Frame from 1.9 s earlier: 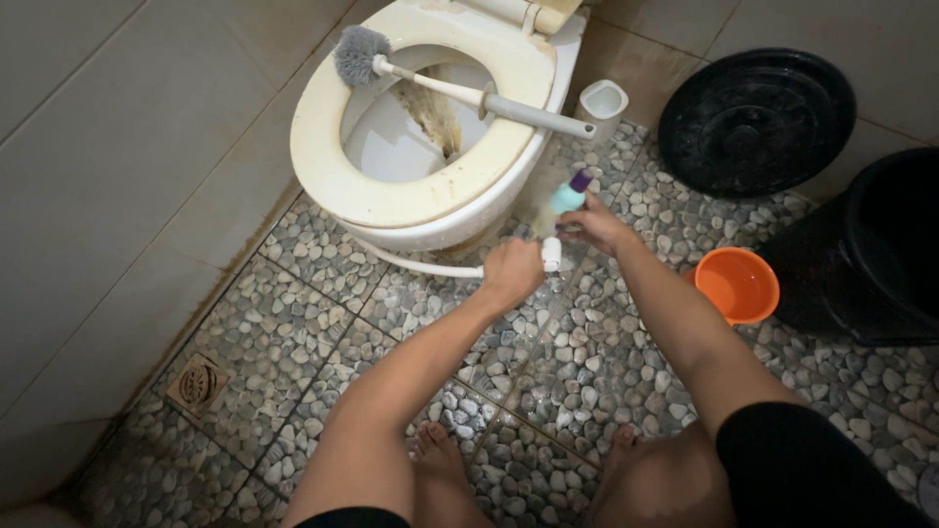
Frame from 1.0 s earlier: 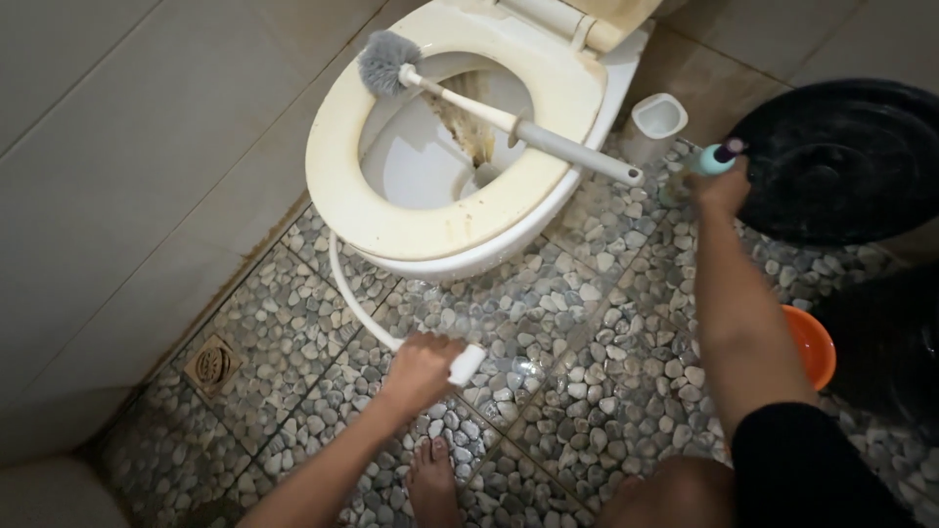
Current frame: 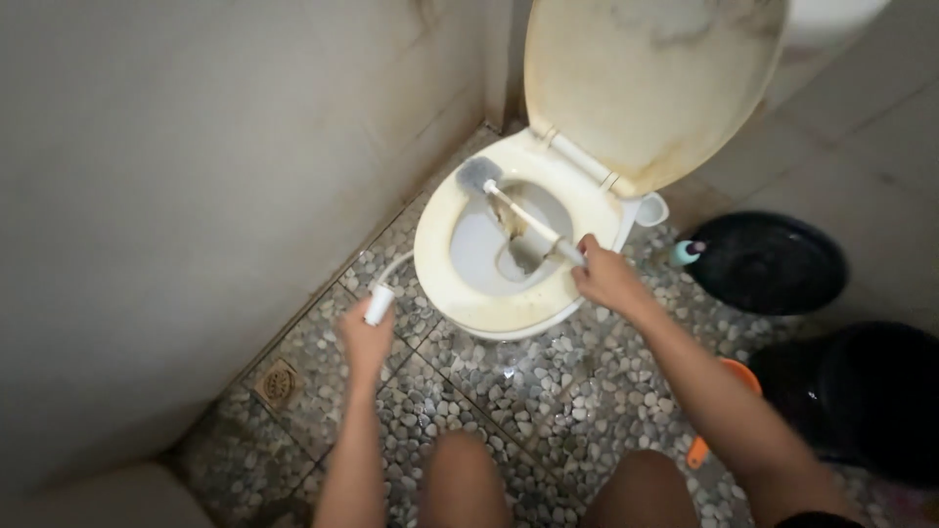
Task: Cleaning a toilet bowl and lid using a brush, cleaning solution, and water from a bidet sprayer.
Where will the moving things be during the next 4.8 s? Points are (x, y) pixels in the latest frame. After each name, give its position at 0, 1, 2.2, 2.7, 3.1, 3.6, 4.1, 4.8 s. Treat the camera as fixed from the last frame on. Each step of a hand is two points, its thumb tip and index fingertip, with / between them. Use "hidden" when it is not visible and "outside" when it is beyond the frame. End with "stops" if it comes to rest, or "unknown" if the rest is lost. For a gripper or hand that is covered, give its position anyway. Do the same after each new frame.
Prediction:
toilet brush with grey bristles: (531, 221) (661, 236) (618, 172) (621, 166) (599, 121) (565, 169) (582, 146) (582, 131)
white bidet sprayer: (379, 307) (379, 294) (339, 268) (330, 262) (344, 271) (343, 262) (358, 265) (359, 257)
left hand: (391, 306)/(386, 306) (390, 294)/(390, 288) (352, 266)/(355, 269) (342, 259)/(345, 270) (354, 269)/(354, 270) (357, 257)/(362, 255) (367, 256)/(367, 249) (370, 257)/(373, 262)
right hand: (579, 268)/(586, 252) (682, 229)/(693, 253) (632, 156)/(613, 192) (633, 134)/(623, 165) (614, 90)/(607, 114) (581, 124)/(585, 134) (595, 89)/(598, 108) (594, 85)/(600, 99)

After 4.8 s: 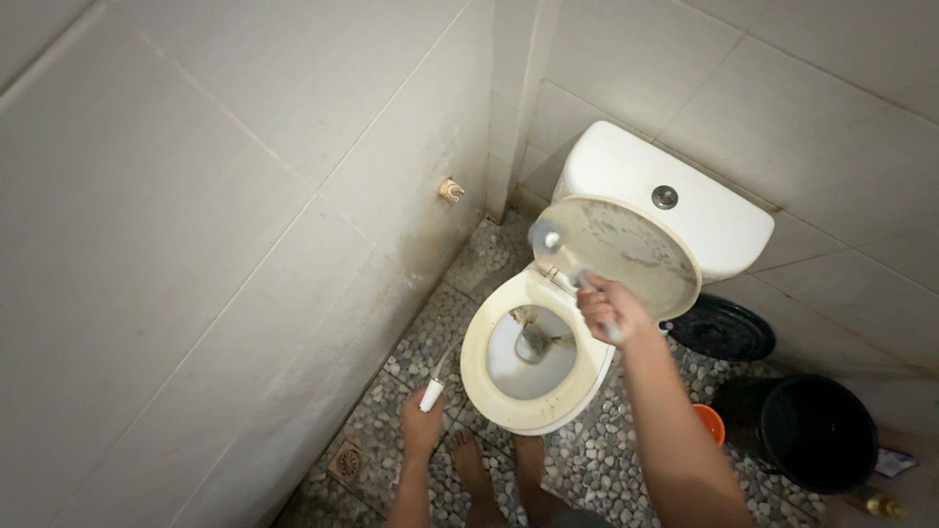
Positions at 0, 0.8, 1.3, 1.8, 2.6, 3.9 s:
toilet brush with grey bristles: (577, 274) (562, 276) (560, 287) (562, 278) (605, 282) (639, 326)
left hand: (441, 397)/(441, 397) (443, 396)/(443, 394) (444, 396)/(444, 396) (445, 396)/(444, 396) (455, 412)/(455, 406) (459, 401)/(459, 402)
right hand: (589, 276)/(595, 294) (574, 269)/(585, 282) (570, 278)/(577, 290) (572, 277)/(580, 285) (607, 289)/(615, 302) (662, 356)/(681, 358)

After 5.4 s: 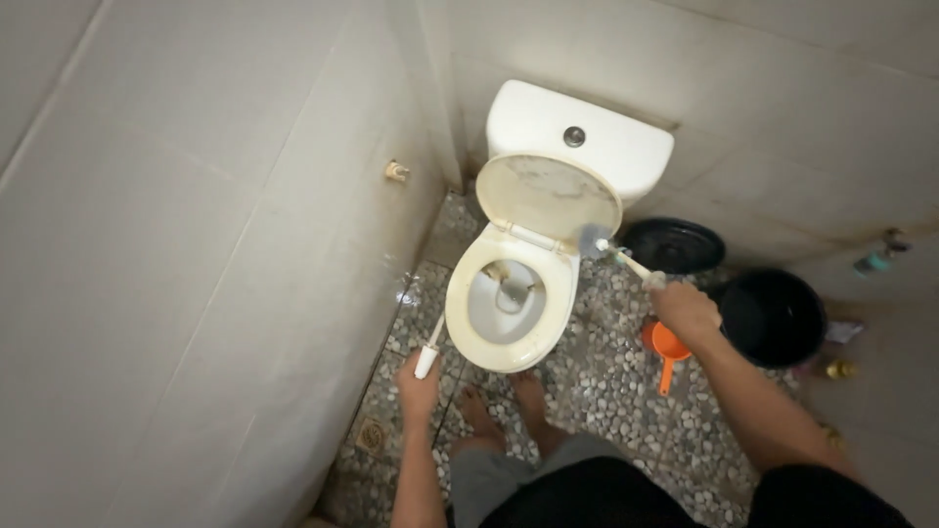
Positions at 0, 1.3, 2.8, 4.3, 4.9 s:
toilet brush with grey bristles: (635, 267) (583, 278) (612, 288) (599, 286) (586, 285)
left hand: (436, 359)/(434, 363) (431, 356)/(430, 353) (439, 360)/(439, 361) (421, 373)/(422, 381) (429, 365)/(424, 370)
right hand: (644, 291)/(663, 301) (587, 289)/(588, 295) (631, 313)/(646, 315) (616, 305)/(635, 307) (605, 313)/(615, 307)

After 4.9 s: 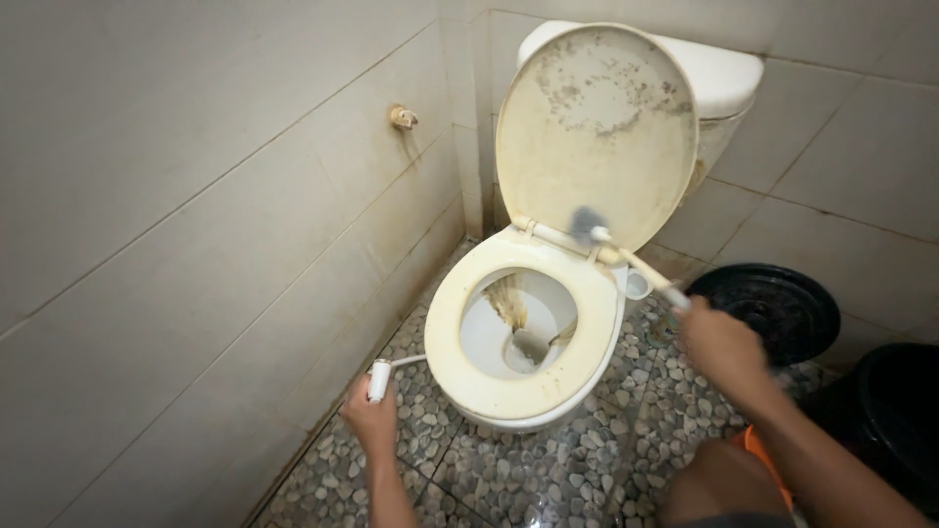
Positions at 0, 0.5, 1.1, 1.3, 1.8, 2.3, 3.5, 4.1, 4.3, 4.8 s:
toilet brush with grey bristles: (644, 270) (680, 275) (649, 241) (597, 198) (592, 193) (598, 230) (637, 230) (655, 169) (645, 220) (655, 176)
right hand: (677, 312)/(693, 312) (709, 307)/(740, 320) (682, 269)/(710, 276) (630, 228)/(660, 239) (638, 225)/(668, 239) (648, 267)/(657, 265) (674, 250)/(711, 250) (685, 217)/(721, 235) (680, 236)/(717, 252) (681, 210)/(722, 231)

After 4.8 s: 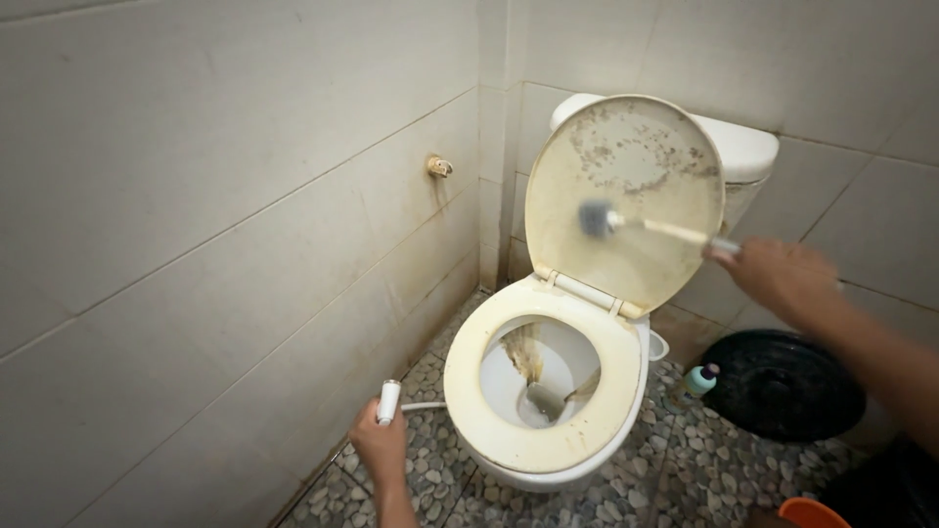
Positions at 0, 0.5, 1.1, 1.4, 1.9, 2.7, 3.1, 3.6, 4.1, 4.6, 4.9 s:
toilet brush with grey bristles: (668, 229) (652, 248) (650, 209) (606, 246) (641, 321) (605, 317) (577, 293) (668, 355) (590, 294) (592, 327) (547, 329)
white bidet sprayer: (387, 403) (425, 387) (390, 388) (389, 393) (391, 389) (392, 399) (386, 398) (385, 404) (390, 402) stops
left hand: (395, 400)/(385, 410) (433, 390)/(419, 396) (397, 389)/(385, 385) (396, 393)/(365, 381) (395, 389)/(383, 387) (396, 396)/(384, 394) (393, 392)/(382, 394) (395, 399)/(383, 397) (398, 398)/(385, 399) (401, 401)/(387, 400) (400, 402)/(390, 405)
right hand: (694, 261)/(731, 284) (688, 278)/(724, 296) (671, 244)/(707, 262) (631, 270)/(663, 286) (691, 363)/(709, 381) (648, 345)/(654, 354) (613, 317)/(615, 326) (714, 384)/(732, 403) (612, 323)/(621, 339) (624, 359)/(644, 365) (575, 364)/(591, 371)

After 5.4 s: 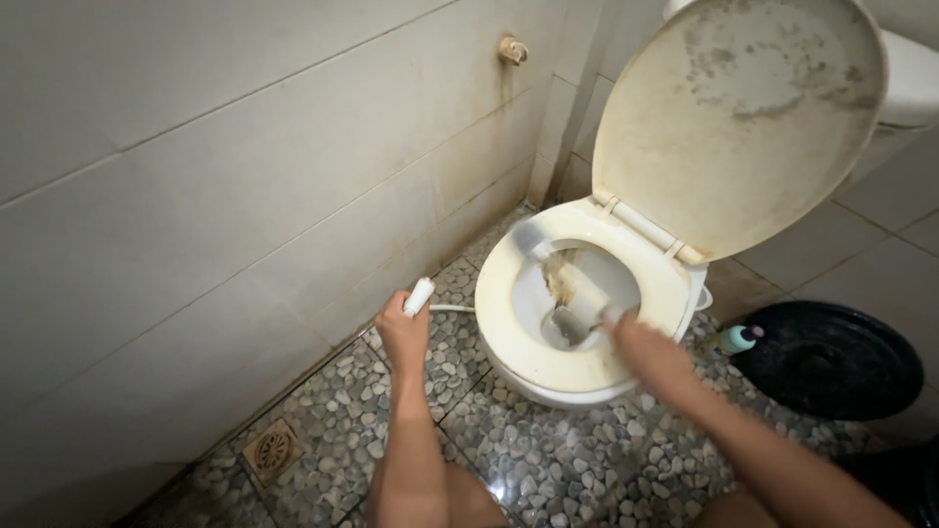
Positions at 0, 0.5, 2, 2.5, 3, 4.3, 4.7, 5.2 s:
toilet brush with grey bristles: (580, 285) (573, 269) (694, 413) (624, 433) (660, 402) (663, 253) (720, 276) (752, 223)
right hand: (609, 309)/(626, 322) (590, 315)/(607, 325) (740, 474)/(766, 478) (679, 505)/(699, 516) (701, 466)/(719, 461) (692, 295)/(707, 306) (756, 311)/(782, 319) (796, 256)/(830, 270)

